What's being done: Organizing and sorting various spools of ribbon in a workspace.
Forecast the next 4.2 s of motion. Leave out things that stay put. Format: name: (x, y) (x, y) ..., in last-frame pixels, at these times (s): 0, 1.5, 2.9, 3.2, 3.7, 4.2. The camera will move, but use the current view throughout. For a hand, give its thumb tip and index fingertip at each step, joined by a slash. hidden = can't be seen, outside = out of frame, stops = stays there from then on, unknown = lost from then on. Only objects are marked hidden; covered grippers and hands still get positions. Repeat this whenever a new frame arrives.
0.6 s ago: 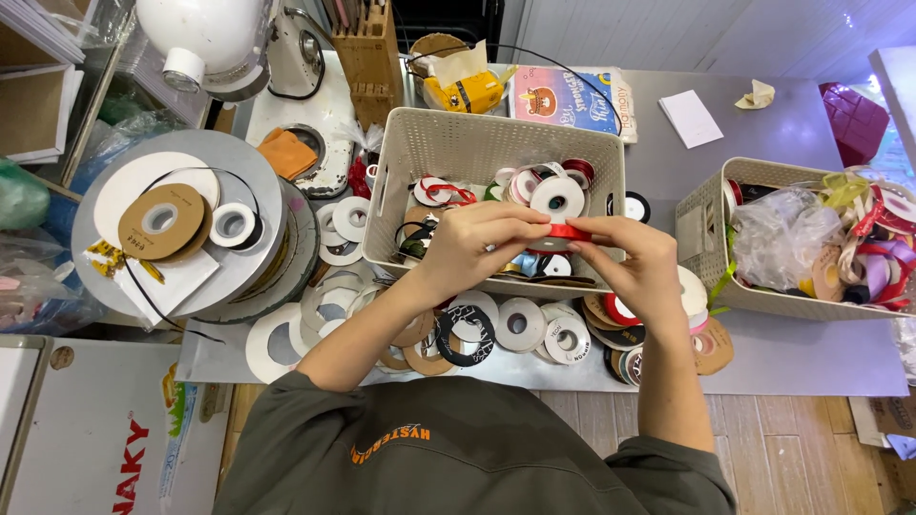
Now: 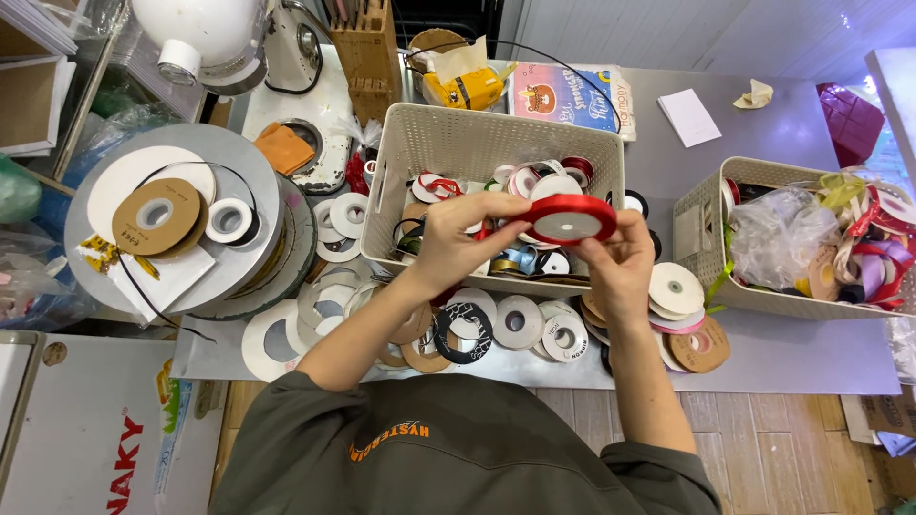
red satin ribbon spool with white core: (568, 223) (550, 235) (558, 216) (563, 217) (566, 212) (542, 242)
left hand: (523, 226)/(522, 203) (513, 231)/(514, 213) (520, 226)/(517, 213) (522, 220)/(519, 210) (525, 227)/(515, 222) (532, 239)/(530, 229)
right hand: (591, 239)/(605, 220) (559, 244)/(570, 228) (575, 226)/(585, 210) (569, 230)/(583, 199) (576, 217)/(583, 206) (548, 245)/(549, 221)

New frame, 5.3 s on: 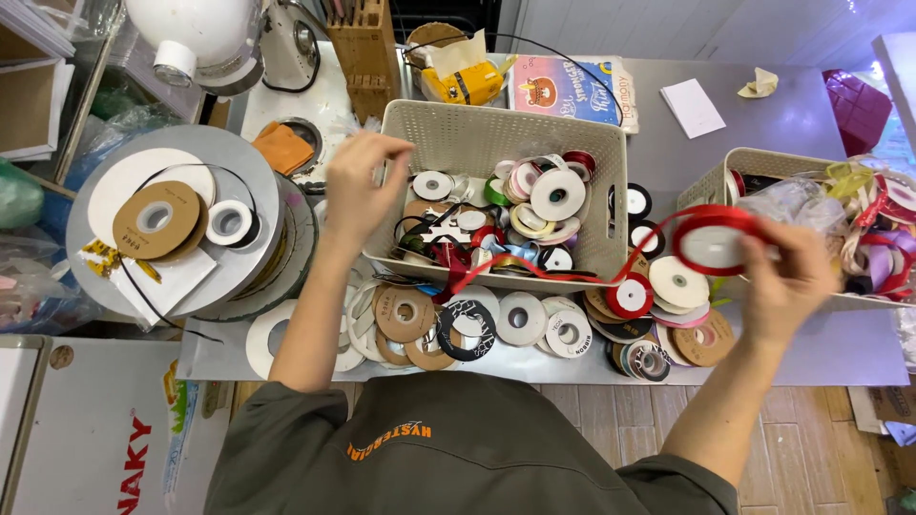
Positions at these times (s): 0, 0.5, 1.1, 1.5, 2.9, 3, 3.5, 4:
red satin ribbon spool with white core: (717, 242) (584, 243) (562, 234) (561, 239) (544, 251) (541, 247) (559, 237) (510, 228)
left hand: (397, 151)/(401, 144) (565, 247)/(578, 227) (548, 241)/(551, 222) (533, 230)/(535, 203) (539, 254)/(553, 233) (536, 245)/(545, 225) (527, 235)/(531, 207) (472, 253)/(466, 223)
right hand: (744, 239)/(760, 230) (603, 240)/(618, 224) (583, 237)/(586, 216) (595, 261)/(592, 233) (548, 256)/(549, 212) (553, 252)/(558, 206) (565, 243)/(578, 219) (525, 224)/(537, 203)

